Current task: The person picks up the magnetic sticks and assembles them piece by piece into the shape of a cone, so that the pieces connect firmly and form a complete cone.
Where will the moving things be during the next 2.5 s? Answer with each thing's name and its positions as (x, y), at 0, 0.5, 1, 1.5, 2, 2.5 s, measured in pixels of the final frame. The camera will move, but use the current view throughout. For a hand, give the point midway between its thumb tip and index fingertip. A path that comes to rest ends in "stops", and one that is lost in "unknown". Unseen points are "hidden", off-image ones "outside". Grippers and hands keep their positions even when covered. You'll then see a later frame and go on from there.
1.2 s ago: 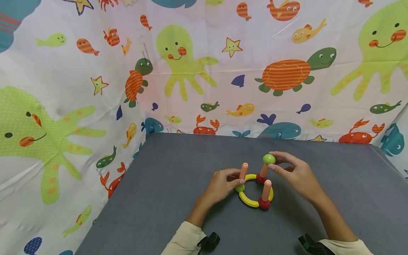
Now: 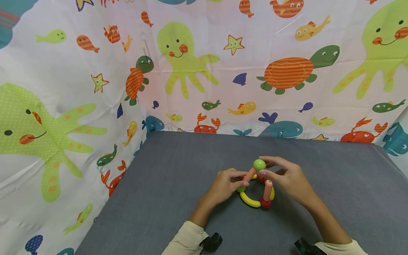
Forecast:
right hand: (261, 164) (260, 165) (268, 165) (263, 185) (264, 174) (259, 176)

